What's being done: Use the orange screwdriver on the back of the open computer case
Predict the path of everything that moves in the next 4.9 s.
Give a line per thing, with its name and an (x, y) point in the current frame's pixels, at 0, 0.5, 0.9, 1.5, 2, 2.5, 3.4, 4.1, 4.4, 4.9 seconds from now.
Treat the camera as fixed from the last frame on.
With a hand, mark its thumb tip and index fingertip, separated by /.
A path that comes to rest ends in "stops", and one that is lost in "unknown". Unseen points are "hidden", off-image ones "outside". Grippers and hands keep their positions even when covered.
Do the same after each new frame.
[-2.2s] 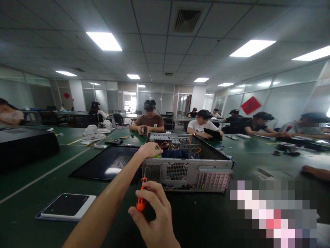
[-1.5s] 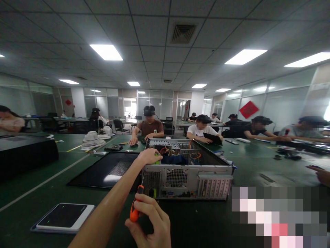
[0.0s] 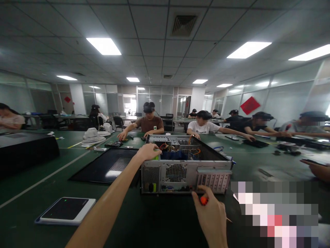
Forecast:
orange and black screwdriver: (204, 200) (196, 208) (187, 215) (181, 216) (180, 216) (178, 218) (178, 218) (189, 219) (190, 211) (197, 209)
left hand: (162, 152)/(159, 151) (154, 144)/(156, 144) (155, 172)/(159, 171) (171, 206)/(169, 210) (172, 207)/(170, 209) (166, 196)/(167, 199) (166, 194)/(171, 188) (166, 193)/(170, 186) stops
right hand: (196, 190)/(198, 189) (196, 208)/(187, 200) (191, 218)/(175, 208) (178, 211)/(174, 210) (177, 212)/(174, 211) (176, 214)/(172, 214) (176, 216)/(170, 216) (180, 206)/(179, 202) (193, 199)/(188, 207) (200, 200)/(199, 210)

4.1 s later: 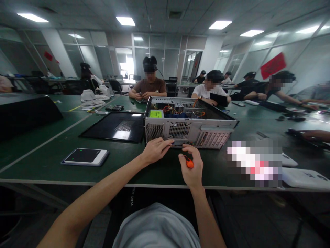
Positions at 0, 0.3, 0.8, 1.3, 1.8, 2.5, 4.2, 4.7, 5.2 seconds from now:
orange and black screwdriver: (189, 163) (190, 158) (196, 156) (194, 155) (184, 148) (164, 167) (163, 167) (165, 169) (162, 167)
left hand: (170, 146)/(173, 140) (169, 145)/(172, 139) (169, 145)/(172, 139) (169, 145)/(172, 140) (162, 138)/(165, 133) (158, 148)/(168, 145) (157, 110)/(157, 105) (169, 114)/(162, 113) (166, 115)/(161, 111)
right hand: (182, 154)/(181, 152) (194, 149)/(189, 155) (201, 150)/(198, 157) (198, 149)/(198, 154) (200, 150)/(189, 147) (160, 186)/(160, 168) (157, 183)/(159, 170) (157, 182)/(157, 173) (155, 182)/(155, 166)

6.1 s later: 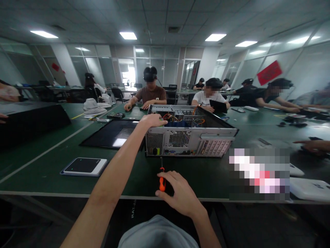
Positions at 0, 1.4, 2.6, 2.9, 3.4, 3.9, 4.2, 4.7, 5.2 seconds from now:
orange and black screwdriver: (162, 178) (160, 177) (161, 178) (162, 178) (169, 163) (170, 154) (167, 154) (164, 153) (163, 153)
left hand: (168, 122)/(160, 119) (168, 123)/(161, 119) (168, 122)/(161, 119) (168, 122)/(161, 119) (167, 122)/(160, 119) (167, 123)/(161, 119) (164, 117)/(163, 116) (153, 130)/(151, 127) (164, 139)/(155, 131)
right hand: (157, 193)/(157, 177) (156, 191)/(158, 175) (155, 193)/(159, 179) (155, 192)/(160, 179) (164, 184)/(170, 163) (162, 166)/(171, 153) (157, 165)/(167, 151) (157, 161)/(163, 148) (157, 159)/(161, 147)

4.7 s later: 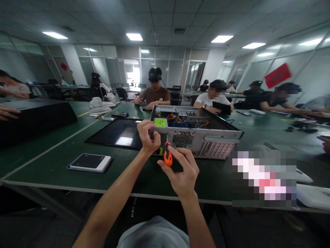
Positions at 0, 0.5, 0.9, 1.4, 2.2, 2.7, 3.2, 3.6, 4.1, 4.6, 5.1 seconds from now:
left hand: (157, 129)/(155, 126) (168, 139)/(159, 130) (170, 137)/(157, 125) (168, 136)/(163, 124) (170, 132)/(178, 127) (169, 132)/(177, 127) (168, 132)/(173, 118) (168, 133)/(176, 119) (167, 133)/(176, 126) stops
right hand: (160, 160)/(167, 148) (160, 158)/(164, 146) (154, 160)/(157, 148) (164, 161)/(163, 147) (170, 160)/(174, 150) (181, 159)/(171, 153) (167, 158)/(170, 151) (172, 160)/(167, 150) (172, 158)/(171, 147) (167, 158)/(169, 149) (174, 158)/(177, 146)

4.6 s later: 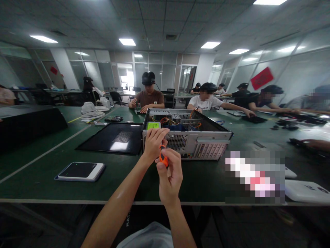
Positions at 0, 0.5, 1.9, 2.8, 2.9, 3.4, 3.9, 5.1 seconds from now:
orange and black screwdriver: (163, 156) (165, 152) (158, 156) (165, 153) (165, 154) (193, 152) (207, 151) (188, 148)
left hand: (161, 137)/(170, 130) (163, 137)/(170, 130) (161, 134)/(167, 130) (163, 136)/(166, 130) (163, 136)/(166, 129) (161, 134)/(161, 128) (155, 136)/(154, 139) (184, 169)/(184, 167)
right hand: (159, 163)/(162, 154) (167, 163)/(169, 150) (157, 166)/(155, 153) (163, 164)/(171, 153) (164, 164)/(165, 154) (202, 165)/(206, 155) (227, 162)/(225, 153) (204, 155)/(202, 148)

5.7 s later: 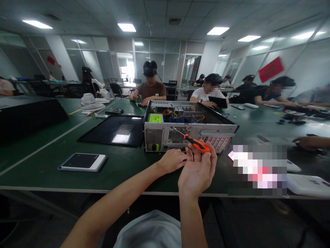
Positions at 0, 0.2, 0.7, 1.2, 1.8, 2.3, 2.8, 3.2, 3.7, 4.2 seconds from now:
orange and black screwdriver: (193, 142) (193, 143) (190, 143) (189, 142) (192, 143) (202, 144) (226, 148) (240, 152) (192, 154) (140, 164)
left hand: (186, 161)/(186, 161) (187, 161)/(185, 161) (186, 161)/(184, 162) (186, 161)/(184, 162) (186, 161)/(185, 164) (185, 160)/(188, 154) (184, 160)/(190, 153) (180, 160)/(190, 156) (168, 151)/(165, 151) (144, 149)/(140, 149)
right hand: (209, 152)/(208, 144) (208, 153)/(207, 144) (204, 153)/(203, 144) (203, 153)/(202, 144) (206, 153)/(206, 145) (216, 157)/(215, 147) (249, 166)/(250, 153) (269, 175)/(270, 160) (204, 169)/(202, 158) (139, 182)/(134, 173)

